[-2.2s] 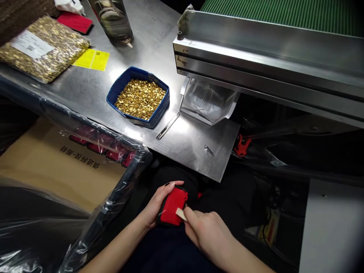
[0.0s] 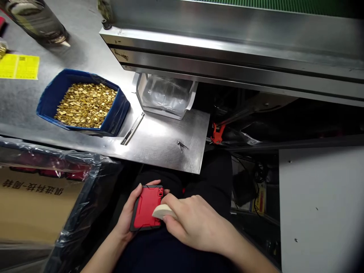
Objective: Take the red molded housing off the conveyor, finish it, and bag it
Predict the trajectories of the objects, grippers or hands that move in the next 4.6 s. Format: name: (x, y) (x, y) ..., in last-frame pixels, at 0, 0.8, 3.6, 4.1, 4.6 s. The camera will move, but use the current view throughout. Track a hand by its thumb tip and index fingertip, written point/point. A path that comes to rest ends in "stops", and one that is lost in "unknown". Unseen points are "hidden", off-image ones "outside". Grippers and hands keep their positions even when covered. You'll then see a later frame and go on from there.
red and black molded housing: (148, 208) (152, 211) hidden hidden (163, 198)
beige half-round pad: (163, 212) (158, 218) (159, 139) stops
orange air blow gun: (218, 133) (218, 133) (218, 133) (219, 133) (218, 144)

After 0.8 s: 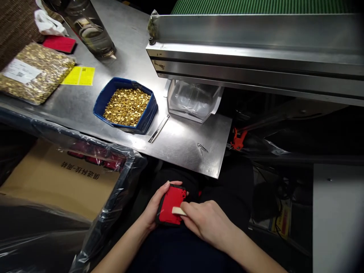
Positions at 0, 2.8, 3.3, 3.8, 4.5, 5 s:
red and black molded housing: (172, 205) hidden hidden (188, 195) (163, 221) (196, 248)
beige half-round pad: (179, 212) (182, 139) stops
orange air blow gun: (239, 139) (239, 139) (240, 137) (239, 148) (201, 225) (237, 219)

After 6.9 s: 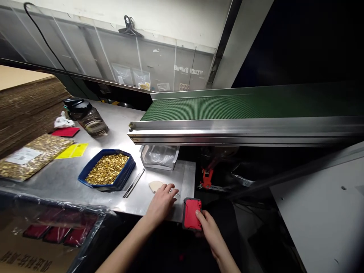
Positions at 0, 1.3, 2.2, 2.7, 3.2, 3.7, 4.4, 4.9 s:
red and black molded housing: (192, 214) (181, 198) (181, 198) (181, 198) (181, 198) (181, 198) (173, 246) (185, 227)
small clear plastic bag: hidden (165, 160) (217, 222) (220, 225) (201, 229) (171, 265) (167, 225) (176, 212)
left hand: (175, 198)/(179, 195) (167, 155)/(164, 161) (219, 220)/(211, 221) (220, 239)/(213, 237) (194, 215)/(190, 218) (168, 266)/(154, 271) (164, 222)/(160, 239) (167, 223)/(169, 221)
right hand: (198, 209)/(194, 215) (204, 209)/(200, 215) (228, 224)/(222, 225) (218, 224)/(216, 237) (209, 238)/(220, 250) (183, 251)/(185, 234) (185, 251)/(181, 246) (190, 234)/(187, 234)

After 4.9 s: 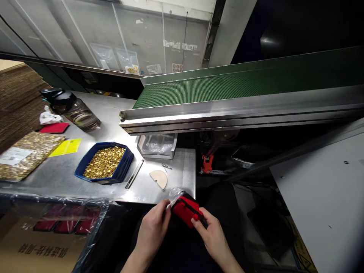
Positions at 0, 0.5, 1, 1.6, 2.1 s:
red and black molded housing: (187, 211) (188, 209) (194, 204) (187, 200) (190, 195)
small clear plastic bag: (177, 197) (182, 196) (182, 196) (184, 192) (189, 191)
left hand: (169, 208)/(171, 206) (173, 203)/(175, 203) (183, 208)/(187, 209) (181, 203)/(183, 204) (189, 213)/(191, 214)
right hand: (192, 216)/(189, 216) (192, 221)/(188, 215) (197, 215)/(193, 211) (192, 212)/(188, 210) (193, 205)/(189, 204)

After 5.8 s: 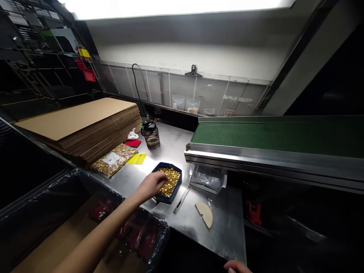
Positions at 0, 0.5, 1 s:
left hand: (168, 180)/(166, 181) (172, 172)/(168, 172) (235, 226)/(222, 215)

